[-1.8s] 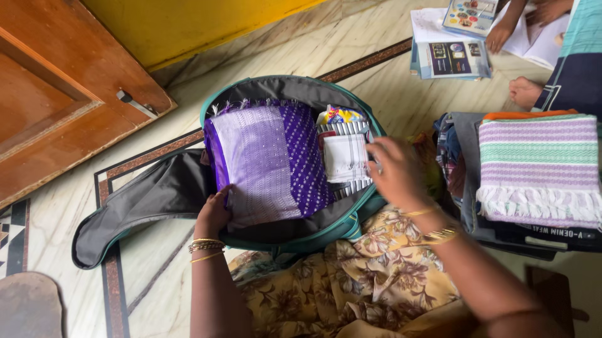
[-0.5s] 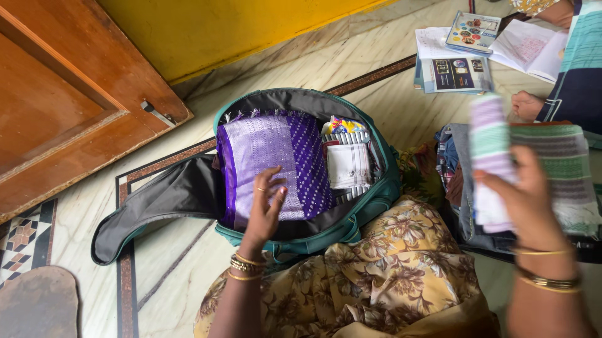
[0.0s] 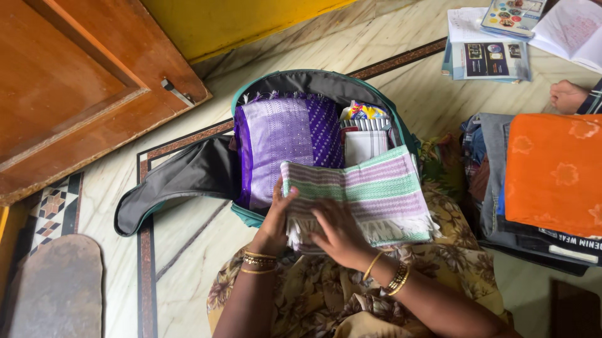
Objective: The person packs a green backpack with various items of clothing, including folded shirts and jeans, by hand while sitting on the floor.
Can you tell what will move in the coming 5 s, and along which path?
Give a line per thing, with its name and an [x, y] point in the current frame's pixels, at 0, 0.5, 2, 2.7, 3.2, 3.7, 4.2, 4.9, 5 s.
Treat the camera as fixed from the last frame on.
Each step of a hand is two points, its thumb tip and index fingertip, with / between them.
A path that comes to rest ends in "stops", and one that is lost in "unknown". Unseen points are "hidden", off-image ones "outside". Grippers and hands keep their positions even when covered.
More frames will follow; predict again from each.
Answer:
green and lilac striped fringed towel: [356, 202] [345, 203] [361, 141] [364, 140] [367, 147] [373, 139] stops
blue and black folded garment: [501, 200] [501, 200] [501, 200] [501, 200] [501, 200] [501, 200] [501, 200] [473, 171] [469, 167]
left hand: [292, 197]/[281, 183] [291, 210]/[273, 173] [374, 223]/[363, 181] [365, 219]/[377, 197] [370, 221]/[377, 199] [376, 216]/[378, 188] [380, 220]/[376, 189] stops
right hand: [307, 235]/[310, 207] [387, 203]/[409, 174] [380, 131]/[383, 118] [357, 184]/[343, 144] [369, 193]/[352, 145] [482, 166]/[515, 137] [573, 187]/outside [588, 181]/[588, 177] [583, 180]/[582, 172]

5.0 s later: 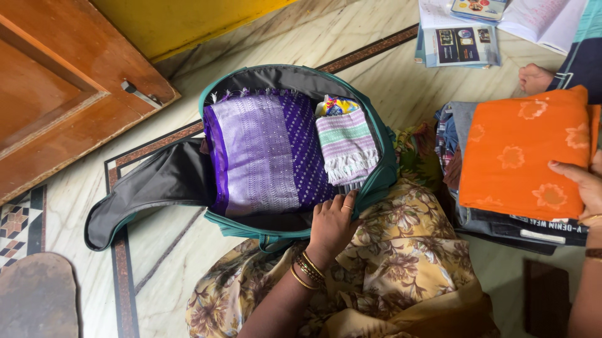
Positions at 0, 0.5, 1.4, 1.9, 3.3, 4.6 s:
green and lilac striped fringed towel: [347, 147] [347, 147] [347, 147] [347, 147] [344, 150] [450, 93]
folded orange floral cloth: [525, 153] [346, 178] [358, 201] [364, 213] stops
blue and black folded garment: [441, 154] [417, 134] [402, 163] [419, 137] [264, 170] [263, 168]
left hand: [361, 221]/[354, 188] [332, 213]/[336, 180] [329, 205]/[350, 193] [329, 216]/[303, 186] [212, 180]/[216, 173] [211, 183]/[217, 174]
right hand: [550, 164]/[549, 156] [368, 211]/[383, 204] [412, 175]/[410, 152] [416, 138]/[426, 76] [342, 134]/[334, 119] [485, 113]/[497, 95]

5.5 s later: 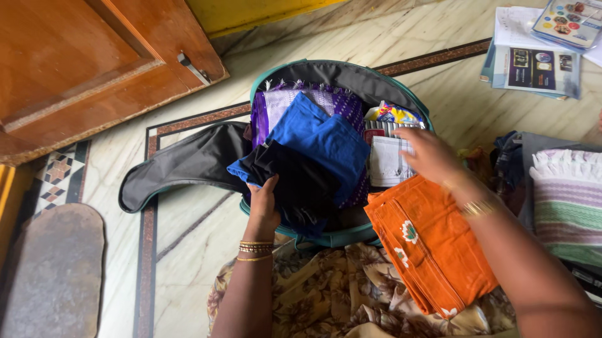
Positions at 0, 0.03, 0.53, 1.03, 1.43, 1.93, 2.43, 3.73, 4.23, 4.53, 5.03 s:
blue and black folded garment: [303, 161] [304, 161] [301, 162] [305, 162] [299, 168] [296, 168] [306, 153] [339, 143] [393, 141] [393, 136] [386, 136]
small white cloth with thin stripes: [389, 161] [388, 161] [384, 164] [595, 173] [594, 200] stops
left hand: [276, 176]/[261, 164] [275, 176]/[260, 164] [272, 177]/[257, 165] [277, 177]/[256, 164] [267, 182]/[235, 167] [263, 184]/[227, 172] [291, 152]/[257, 134] [321, 142]/[331, 138] [375, 150]/[366, 126] [383, 149]/[372, 120] [411, 169]/[416, 134]
right hand: [407, 155]/[404, 135] [396, 157]/[391, 132] [386, 166]/[380, 141] [573, 230]/[570, 206] [425, 200]/[436, 170] [297, 232]/[286, 222] [343, 165]/[348, 155] [377, 162]/[379, 141] [410, 161]/[418, 153] [410, 167]/[425, 158] [413, 168]/[418, 156]

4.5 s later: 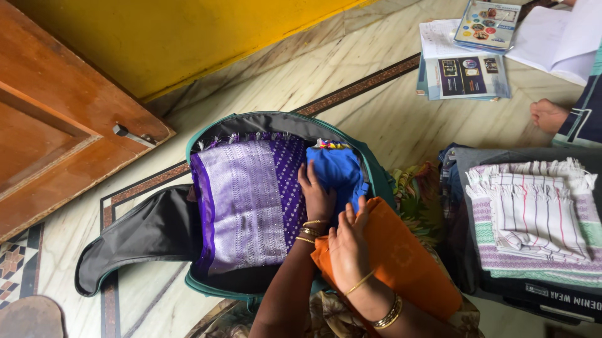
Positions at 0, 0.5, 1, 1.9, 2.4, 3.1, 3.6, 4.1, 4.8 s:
folded orange floral cloth: [395, 258] [395, 258] [395, 258] [379, 266] [387, 271] [326, 226] [315, 185] [334, 197] [335, 195]
blue and black folded garment: [339, 174] [335, 173] [338, 177] [336, 186] stops
left hand: [330, 189]/[313, 164] [364, 202]/[361, 167] [360, 211]/[368, 195] [312, 223]/[325, 216] [354, 288]/[328, 248] [308, 251]/[271, 218] [303, 214]/[291, 190] [323, 220]/[321, 193] [358, 195]/[348, 164]
right hand: [345, 216]/[363, 199] [346, 219]/[353, 201] [340, 218]/[345, 203] [398, 234]/[404, 218] [417, 280]/[431, 239] [355, 228]/[356, 205] [331, 190]/[341, 162] [339, 200]/[350, 170] [353, 182]/[362, 156]

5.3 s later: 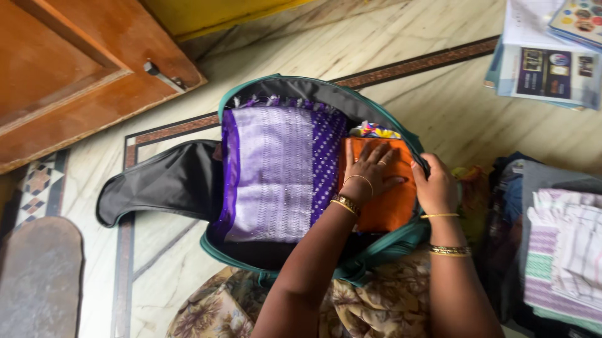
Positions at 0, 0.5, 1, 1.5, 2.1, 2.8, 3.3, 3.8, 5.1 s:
folded purple and silver saree: [279, 173] [272, 173] [276, 172] [278, 169] [280, 171] [282, 173] [280, 167] [292, 167] [283, 166]
left hand: [399, 176]/[391, 141] [294, 140]/[268, 119] [280, 139]/[256, 121] [266, 145]/[248, 137] [263, 147]/[240, 134] [251, 150]/[235, 147] [260, 131]/[243, 119] [261, 124]/[255, 123] [287, 230]/[284, 220]
right hand: [412, 163]/[422, 157] [427, 174]/[435, 178] [315, 211]/[307, 200] [271, 241]/[253, 223] [272, 228]/[263, 214] [270, 228]/[263, 212] [267, 227]/[256, 212] [270, 238]/[256, 220] [569, 267]/[595, 254]

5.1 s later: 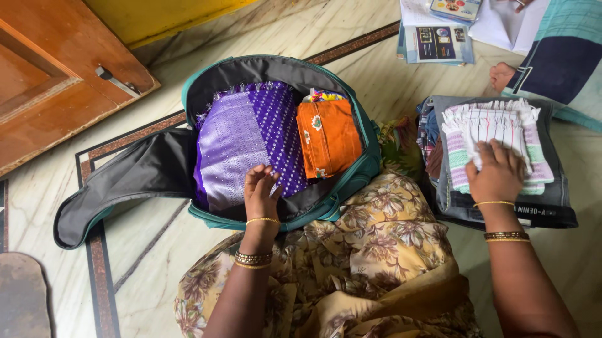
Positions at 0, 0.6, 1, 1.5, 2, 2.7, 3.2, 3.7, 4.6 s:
green and lilac striped fringed towel: [463, 161] [463, 161] [463, 161] [463, 161] [463, 161] [463, 161] [469, 154] [465, 178] [288, 195]
small white cloth with thin stripes: [497, 136] [503, 145] [515, 141] [509, 140] [511, 144] [507, 136] [502, 137] [463, 172] [396, 230]
left hand: [266, 175]/[261, 167] [280, 179]/[276, 170] [282, 179]/[279, 171] [286, 180]/[284, 172] [292, 182]/[291, 173] [298, 181]/[296, 172] [299, 182]/[296, 171] [338, 224]/[311, 179] [243, 176]/[256, 173]
right hand: [472, 161]/[484, 148] [464, 194]/[471, 161] [491, 181]/[491, 161] [489, 184]/[491, 168] [487, 180]/[500, 162] [493, 185]/[496, 178] [481, 182]/[482, 168] [506, 156]/[502, 155] [409, 215]/[416, 203]

